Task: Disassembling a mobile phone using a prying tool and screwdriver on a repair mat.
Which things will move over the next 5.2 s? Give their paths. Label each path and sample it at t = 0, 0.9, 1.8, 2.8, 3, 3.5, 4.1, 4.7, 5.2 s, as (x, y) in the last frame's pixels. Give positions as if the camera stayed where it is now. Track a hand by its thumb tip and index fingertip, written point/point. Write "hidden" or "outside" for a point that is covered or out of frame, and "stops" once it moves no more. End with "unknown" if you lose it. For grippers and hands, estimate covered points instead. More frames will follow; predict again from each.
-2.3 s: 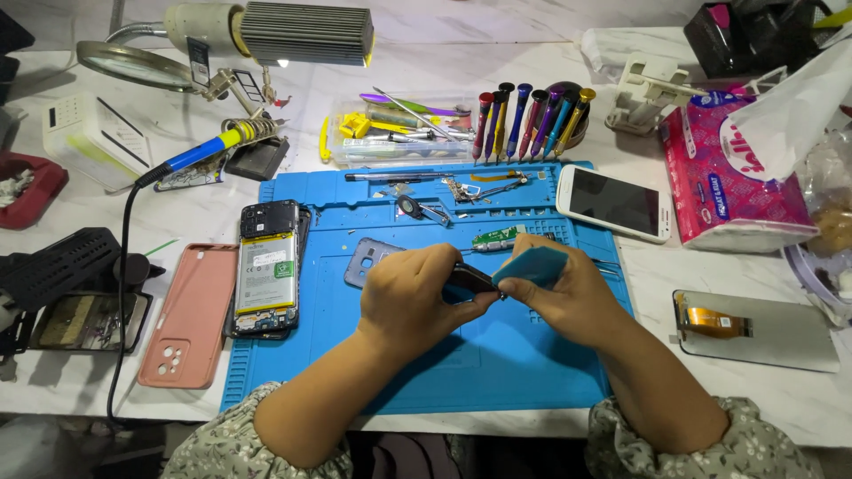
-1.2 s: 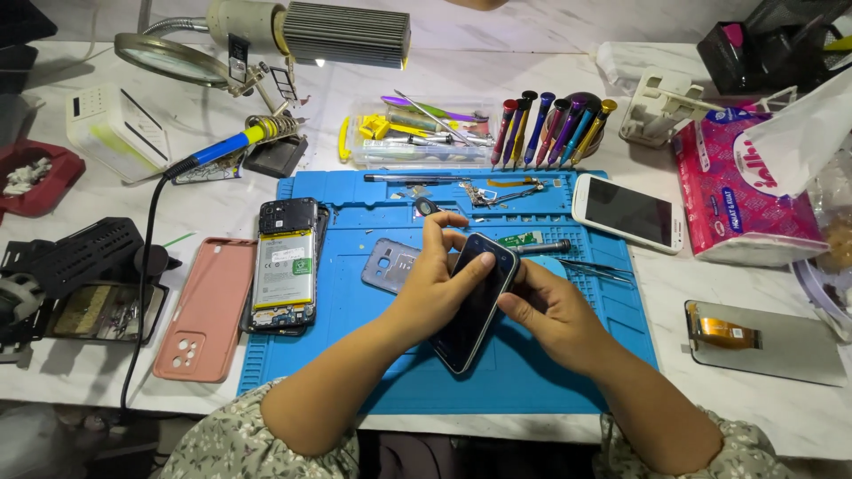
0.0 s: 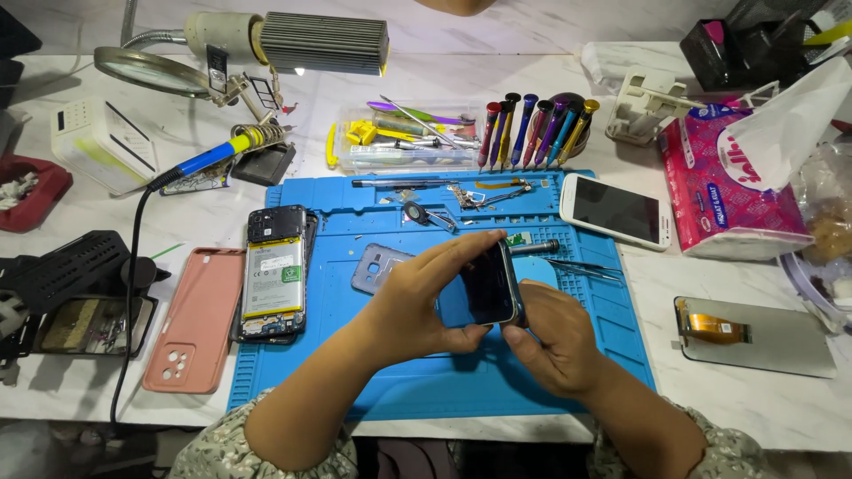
dark smartphone with back cover removed: (490, 289) (483, 291) (439, 321) (422, 292) (445, 296) (463, 316) (465, 323) (487, 336) (487, 335)
flat teal plastic prying tool: (535, 273) (535, 273) hidden (555, 256) (584, 248) (571, 268) (559, 279) (515, 319) (535, 315)
left hand: (491, 327)/(493, 238) (489, 324)/(487, 241) (422, 336)/(487, 247) (398, 256)/(491, 228) (427, 258)/(502, 246) (462, 290)/(507, 247) (473, 302)/(506, 251) (491, 329)/(503, 251) (492, 334)/(504, 260)
right hand: (510, 328)/(508, 339) (520, 330)/(502, 336) (508, 300)/(515, 270) (547, 261)/(560, 267) (577, 242)/(585, 243) (546, 271)/(558, 259) (527, 270)/(533, 271) (513, 296)/(505, 295) (519, 297)/(520, 295)

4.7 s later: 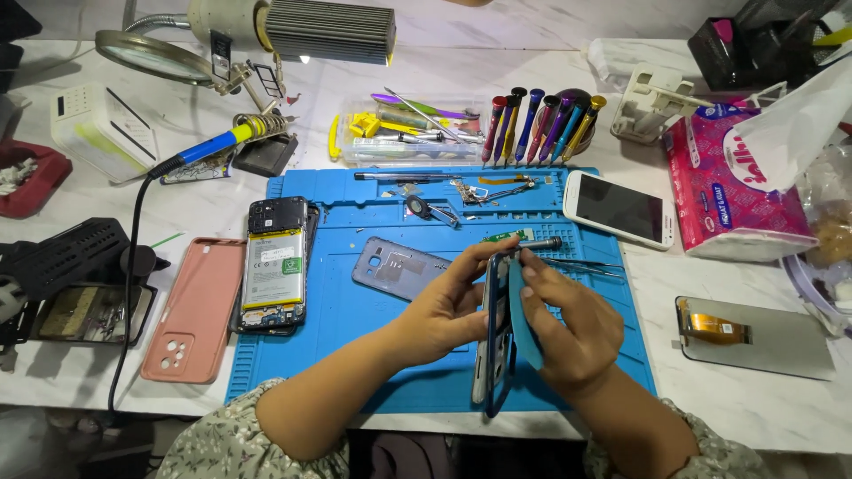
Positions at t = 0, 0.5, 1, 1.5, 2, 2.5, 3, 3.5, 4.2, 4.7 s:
dark smartphone with back cover removed: (494, 333) (493, 331) (484, 329) (482, 331) (482, 320) (454, 272) (440, 245) (465, 278) (476, 270) (467, 265)
flat teal plastic prying tool: (523, 315) (543, 312) (564, 283) (523, 318) (523, 321) (533, 286) (536, 287) (577, 255) (579, 267) (564, 268)
left hand: (498, 326)/(511, 247) (498, 330)/(512, 256) (497, 322)/(521, 250) (491, 314)/(527, 256) (482, 293)/(510, 240) (455, 246)/(452, 181) (452, 261)/(416, 195) (482, 298)/(452, 226) (491, 293)/(459, 228) (486, 285)/(452, 221)
right hand: (521, 292)/(514, 292) (528, 294)/(529, 292) (526, 269)/(539, 273) (524, 285)/(519, 298) (513, 297)/(511, 301) (510, 282)/(527, 262) (506, 269)/(523, 258) (542, 245)/(557, 234) (550, 272)/(572, 267) (537, 272)/(560, 278)

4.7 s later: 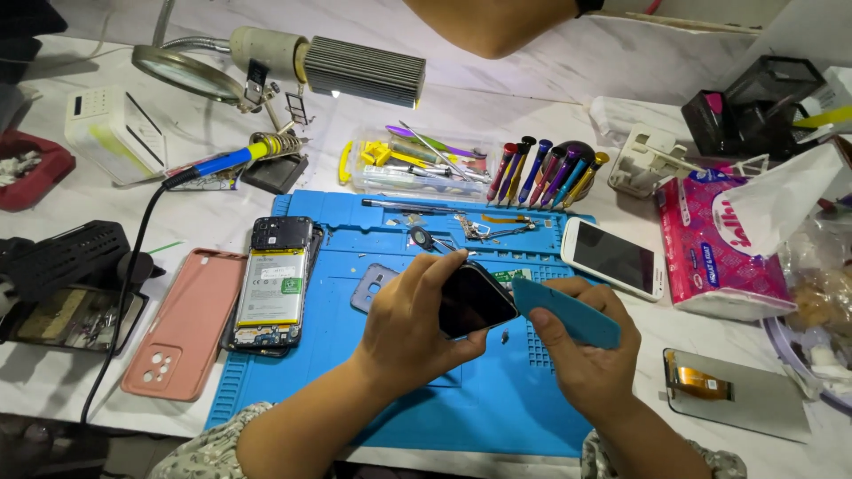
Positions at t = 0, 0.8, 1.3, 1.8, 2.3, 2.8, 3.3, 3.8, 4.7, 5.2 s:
dark smartphone with back cover removed: (471, 301) (473, 302) (470, 307) (478, 343) (472, 316) (490, 323) (484, 315) stops
flat teal plastic prying tool: (567, 313) (551, 318) (509, 352) (502, 405) (536, 355) (547, 298) (574, 317) (562, 317) (572, 279) (576, 270)
left hand: (487, 322)/(461, 257) (475, 311)/(466, 252) (484, 331)/(465, 262) (483, 357)/(462, 318) (485, 330)/(467, 286) (502, 342)/(491, 276) (492, 333)/(479, 268) (490, 333)/(475, 266) stops
right hand: (539, 314)/(560, 321) (520, 311)/(544, 332) (525, 340)/(525, 348) (537, 378)/(518, 359) (525, 339)/(542, 350) (526, 294)/(538, 318) (547, 314)/(554, 297) (535, 316)/(546, 317) (553, 282)/(562, 270) (561, 289)/(560, 278)

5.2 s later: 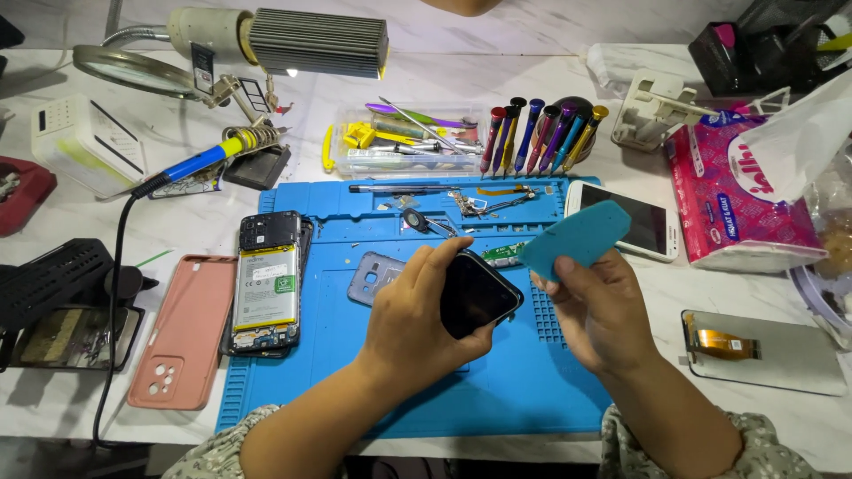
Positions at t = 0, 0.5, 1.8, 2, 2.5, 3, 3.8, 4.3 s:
dark smartphone with back cover removed: (475, 294) (466, 287) (463, 284) (461, 282) (460, 280) (460, 282) (471, 281) (481, 296)
flat teal plastic prying tool: (576, 239) (545, 252) (547, 265) (550, 255) (553, 288) (536, 294) (504, 289) (527, 275)
left hand: (487, 322)/(467, 242) (484, 315)/(455, 234) (475, 311)/(452, 233) (471, 310)/(448, 231) (462, 294)/(445, 231) (460, 292)/(449, 233) (470, 293)/(458, 251) (495, 314)/(476, 245)
right hand: (562, 261)/(559, 250) (554, 265)/(558, 240) (556, 249)/(568, 213) (546, 261)/(558, 216) (524, 289)/(527, 273) (511, 293)/(511, 278) (508, 306)/(509, 294) (512, 273)/(508, 266)

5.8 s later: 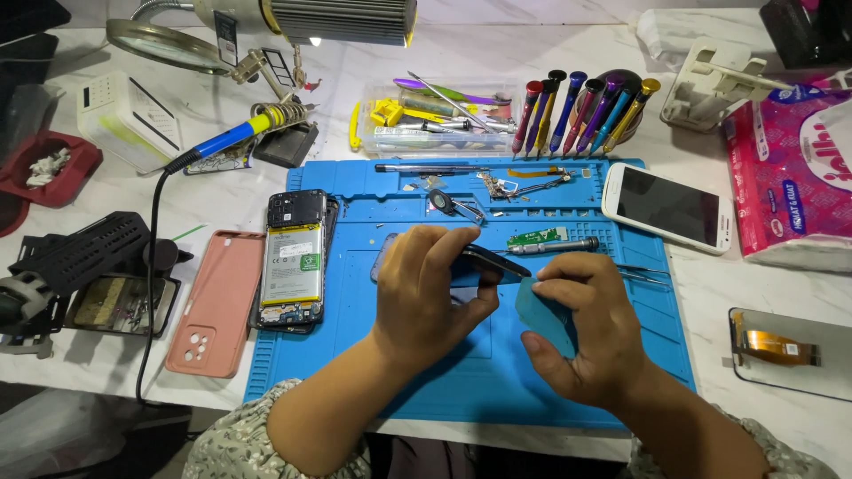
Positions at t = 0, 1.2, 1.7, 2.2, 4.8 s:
dark smartphone with back cover removed: (487, 265) (516, 271) (509, 271) (503, 270) (403, 315)
flat teal plastic prying tool: (546, 317) (585, 264) (574, 269) (561, 275) (571, 263)
left hand: (486, 274)/(471, 234) (492, 290)/(488, 244) (481, 279)/(485, 278) (495, 304)/(487, 245) (335, 347)/(329, 254)
right hand: (527, 333)/(539, 287) (581, 269)/(561, 240) unknown

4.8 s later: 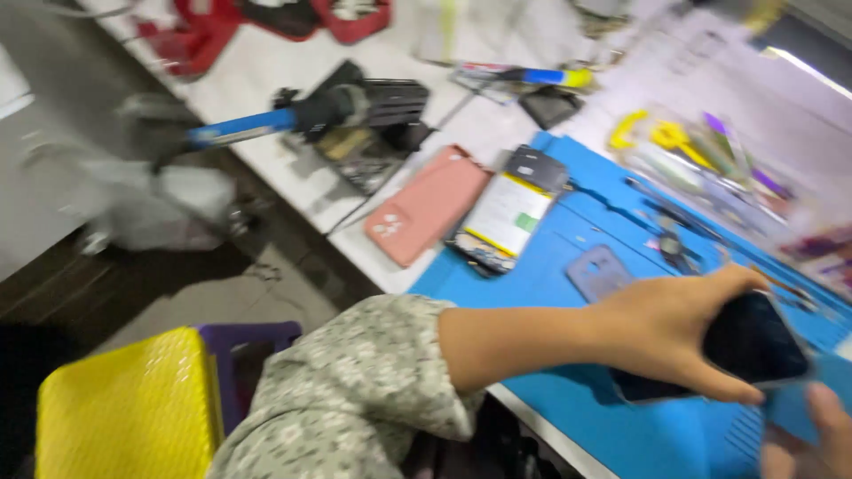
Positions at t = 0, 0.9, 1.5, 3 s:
dark smartphone with back cover removed: (732, 346) (755, 395) (756, 408) (728, 398)
flat teal plastic prying tool: (812, 399) (839, 467) (842, 471) (762, 413)
left hand: (632, 326)/(652, 241) (779, 442)/(738, 368) (778, 439)/(734, 385) (719, 403)/(717, 376)
right hand: (818, 379)/(836, 370) (800, 444)/(834, 429) (813, 456)/(803, 425) (761, 426)/(773, 410)

